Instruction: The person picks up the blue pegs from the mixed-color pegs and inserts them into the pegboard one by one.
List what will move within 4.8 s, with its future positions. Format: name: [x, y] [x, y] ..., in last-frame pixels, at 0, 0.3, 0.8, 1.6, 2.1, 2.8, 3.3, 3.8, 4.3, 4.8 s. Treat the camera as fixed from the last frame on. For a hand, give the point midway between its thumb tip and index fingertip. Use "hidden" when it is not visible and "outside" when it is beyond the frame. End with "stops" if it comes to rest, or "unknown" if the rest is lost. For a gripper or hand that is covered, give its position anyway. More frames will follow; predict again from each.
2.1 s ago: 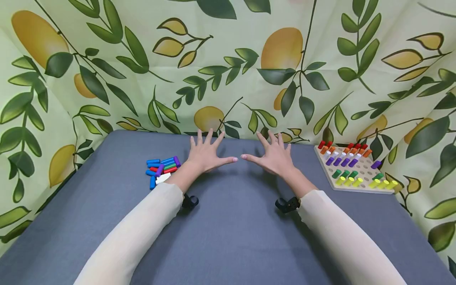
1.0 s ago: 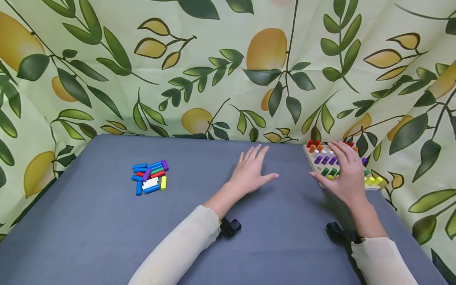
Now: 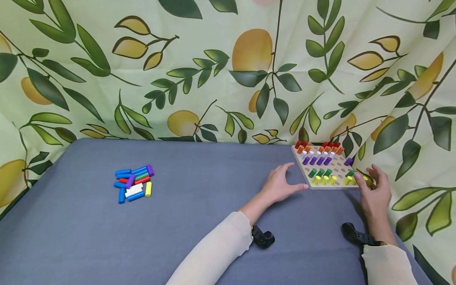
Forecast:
wooden pegboard with colored pegs: [327, 166] [327, 166] [324, 164] [319, 165] [310, 167] [298, 168] [282, 167] [261, 167] [238, 166] [214, 164]
left hand: [304, 173] [309, 176] [312, 178] [306, 176] [296, 178] [283, 179] [266, 179] [244, 181] [218, 180] [194, 178]
right hand: [370, 168] [363, 171] [360, 173] [347, 180] [336, 183] [324, 183] [307, 184] [287, 184] [261, 181] [237, 179]

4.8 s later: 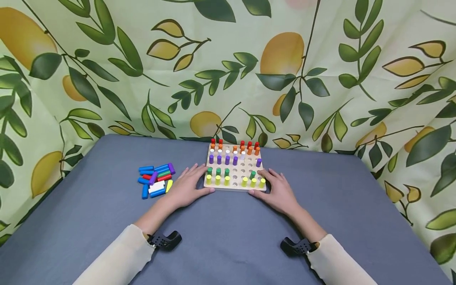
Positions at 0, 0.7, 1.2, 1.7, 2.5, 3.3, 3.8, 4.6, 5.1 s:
blue peg: [162, 167] [162, 167] [161, 166] [160, 165] [162, 164] [181, 156] [203, 154] [208, 162] [209, 164]
left hand: [215, 179] [198, 171] [166, 161] [166, 164] [167, 164] [185, 155] [206, 152] [212, 161] [212, 161]

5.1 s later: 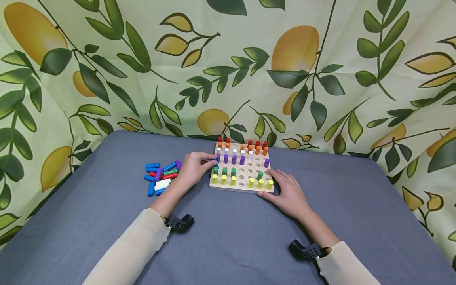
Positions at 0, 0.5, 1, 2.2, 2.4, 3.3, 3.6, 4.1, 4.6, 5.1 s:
blue peg: [170, 166] [170, 166] hidden [172, 162] [172, 162] [176, 153] [184, 154] [209, 155] [226, 159] [225, 162]
left hand: [219, 160] [221, 162] [212, 159] [175, 160] [174, 161] [180, 151] [189, 151] [210, 150] [229, 151] [228, 157]

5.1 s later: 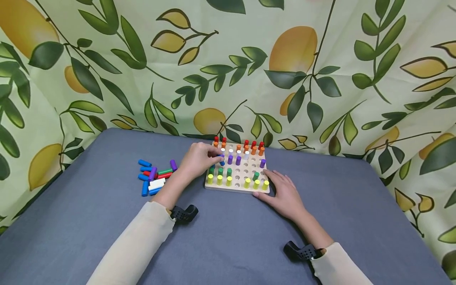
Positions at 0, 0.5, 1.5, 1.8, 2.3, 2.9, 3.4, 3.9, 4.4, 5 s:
blue peg: [145, 163] [145, 163] [145, 163] [145, 163] [145, 163] [145, 163] [145, 163] [145, 167] [147, 162] [163, 152]
left hand: [225, 157] [225, 161] [223, 162] [225, 165] [218, 161] [171, 156] [149, 160] [147, 162] [149, 161] [166, 154]

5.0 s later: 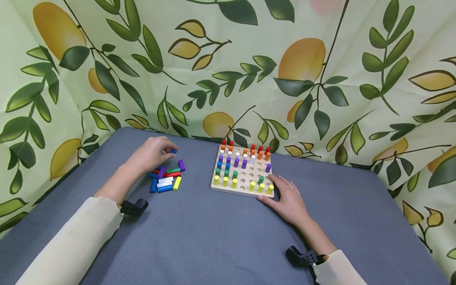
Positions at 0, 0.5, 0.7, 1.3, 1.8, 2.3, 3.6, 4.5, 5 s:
blue peg: [173, 151] [205, 157] [220, 160] [237, 162] [237, 165] stops
left hand: [176, 153] [209, 156] [221, 157] [239, 158] [239, 163] [239, 164] [241, 169] [223, 164] [184, 159]

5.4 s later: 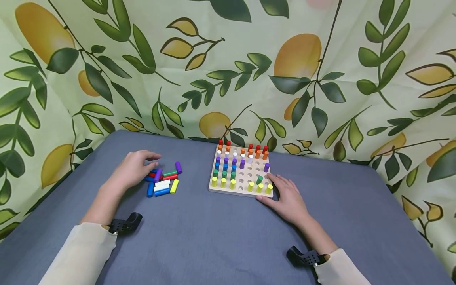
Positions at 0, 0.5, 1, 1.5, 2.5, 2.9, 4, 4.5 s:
blue peg: [154, 170] [155, 168] [158, 166] [156, 156] [218, 151] [237, 157] [242, 170] [241, 171]
red peg: [152, 175] [152, 175] [153, 175] [157, 166] stops
left hand: [160, 161] [157, 167] [158, 166] [159, 156] [221, 151] [241, 159] [248, 168] [246, 169]

